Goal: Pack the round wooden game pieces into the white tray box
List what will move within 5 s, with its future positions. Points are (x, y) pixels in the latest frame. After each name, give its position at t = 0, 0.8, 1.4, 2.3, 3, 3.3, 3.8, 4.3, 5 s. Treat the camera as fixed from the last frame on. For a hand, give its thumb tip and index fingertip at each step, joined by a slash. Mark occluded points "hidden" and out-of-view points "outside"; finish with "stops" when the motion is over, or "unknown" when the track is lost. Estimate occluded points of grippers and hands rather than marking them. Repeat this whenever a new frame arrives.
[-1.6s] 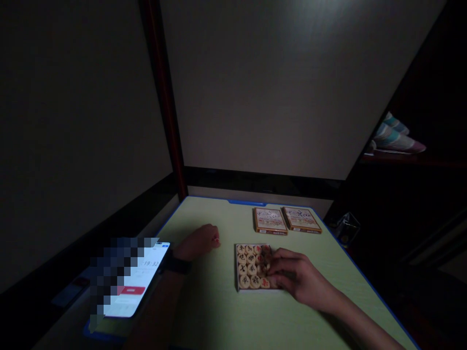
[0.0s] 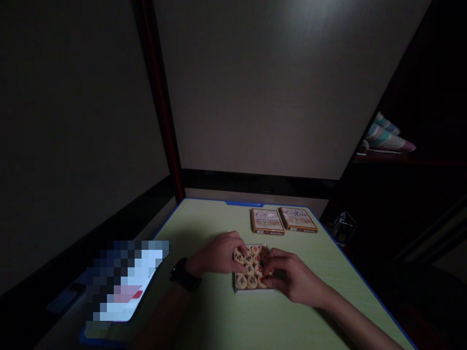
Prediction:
printed orange box lid: (298, 220) (298, 220) (296, 217) (296, 215) (250, 264) (253, 267) (253, 269) (253, 269) (263, 266)
left hand: (245, 272)/(246, 258) (258, 298)/(253, 254) (256, 279)/(249, 247) (242, 232)/(241, 241) (241, 238)/(239, 248) (243, 247)/(241, 248) (243, 252)/(242, 251) (246, 251)/(249, 240) (263, 267)/(258, 245)
right hand: (265, 283)/(266, 283) (269, 276)/(277, 273) (294, 215)/(298, 214) (291, 223)/(293, 210) (235, 271)/(244, 255) (249, 273)/(250, 251) (255, 275)/(253, 250) (257, 263)/(255, 244) (268, 238)/(265, 243)

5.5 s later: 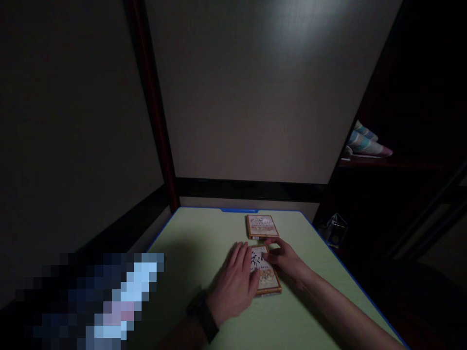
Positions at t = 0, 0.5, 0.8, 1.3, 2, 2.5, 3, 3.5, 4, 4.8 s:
printed orange box lid: (260, 270) (264, 223) (263, 221) (261, 222) (258, 238) stops
left hand: (259, 275)/(253, 249) (251, 235)/(248, 221) (253, 229)/(256, 222) (249, 231)/(254, 227) (225, 243)/(224, 257) (261, 293)/(258, 296) (264, 295)/(257, 300) (263, 297)/(258, 302) (262, 288)/(258, 295) (235, 259)/(235, 261)
right hand: (260, 254)/(267, 244) (268, 216)/(274, 215) (270, 214)/(270, 213) (269, 221)/(268, 216) (291, 242)/(290, 255) (275, 283)/(277, 290) (271, 289)/(270, 296) (274, 290)/(272, 298) (278, 275)/(281, 290) (281, 250)/(290, 269)

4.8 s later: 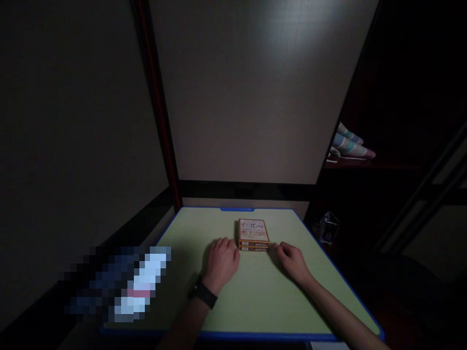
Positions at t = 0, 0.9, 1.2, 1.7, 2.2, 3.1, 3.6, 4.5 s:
printed orange box lid: (253, 232) (253, 232) (253, 232) (253, 230) (248, 229) (243, 227) (234, 225) (273, 206)
left hand: (234, 251)/(234, 253) (188, 256)/(180, 245) (212, 246)/(206, 238) (243, 233)/(246, 229) (239, 229)/(232, 222) (227, 220)/(238, 219) (222, 222)/(233, 216) (217, 221)/(232, 216)
right hand: (274, 242)/(282, 259) (273, 246)/(281, 260) (279, 230)/(277, 237) (261, 230)/(261, 236) (258, 230)/(258, 231) (250, 218)/(250, 218) (230, 225)/(239, 211) (271, 207)/(275, 204)

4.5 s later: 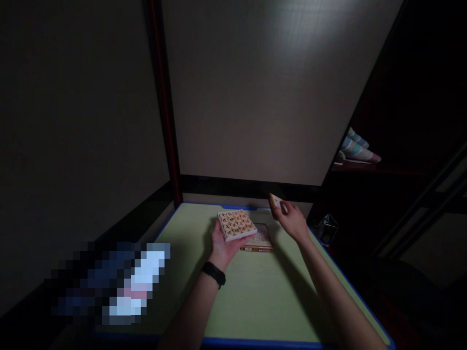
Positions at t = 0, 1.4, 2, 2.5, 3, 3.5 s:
white tray box: (237, 227) (230, 223) (215, 223) (196, 224) (212, 218) (220, 216)
printed orange box lid: (278, 206) (294, 227) stops
round wooden game pieces: (237, 225) (230, 220) (214, 221) hidden hidden hidden
left hand: (219, 218)/(234, 214) (214, 216)/(228, 213) (204, 214)/(217, 208) (194, 211)/(200, 204) unknown
right hand: (276, 207)/(279, 203) (252, 253)/(247, 241) (218, 215)/(221, 204) (194, 210)/(194, 206) (212, 204)/(203, 202) (222, 207)/(210, 206)

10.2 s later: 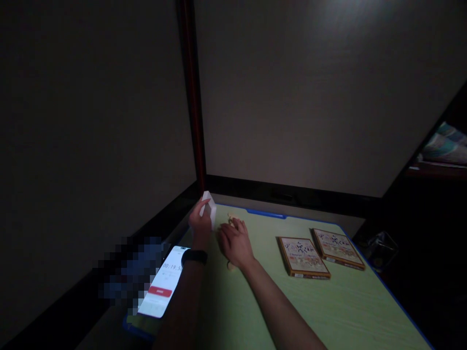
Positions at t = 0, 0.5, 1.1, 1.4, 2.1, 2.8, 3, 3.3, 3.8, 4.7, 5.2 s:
white tray box: (209, 207) (211, 212) (206, 214) (211, 216) (262, 237) (266, 245) (266, 245) (266, 245) (266, 245) (269, 244) (279, 238)
printed orange game box: (303, 257) (303, 257) (303, 257) (303, 257) (300, 256) (324, 283) (323, 281) (323, 281) (323, 281) (320, 286) (327, 291)
round wooden game pieces: (232, 228) (232, 237) (224, 227) (223, 232) (226, 226) stops
left hand: (208, 212)/(211, 201) (202, 213)/(203, 201) (197, 215)/(197, 204) (200, 216)/(200, 205) (251, 238)/(255, 227) (223, 206)/(225, 204) (223, 215)/(225, 214) (230, 223)/(231, 221) (240, 222)/(241, 215) (283, 267)/(289, 253) (284, 253)/(287, 244)
right hand: (220, 236)/(217, 231) (226, 258)/(227, 233) (218, 235)/(220, 221) (227, 229)/(224, 221) (287, 267)/(288, 248) (309, 297)/(310, 275) (310, 298)/(310, 276) (310, 298)/(310, 276) (308, 299)/(310, 275) (305, 301)/(308, 275) (327, 247)/(332, 238)

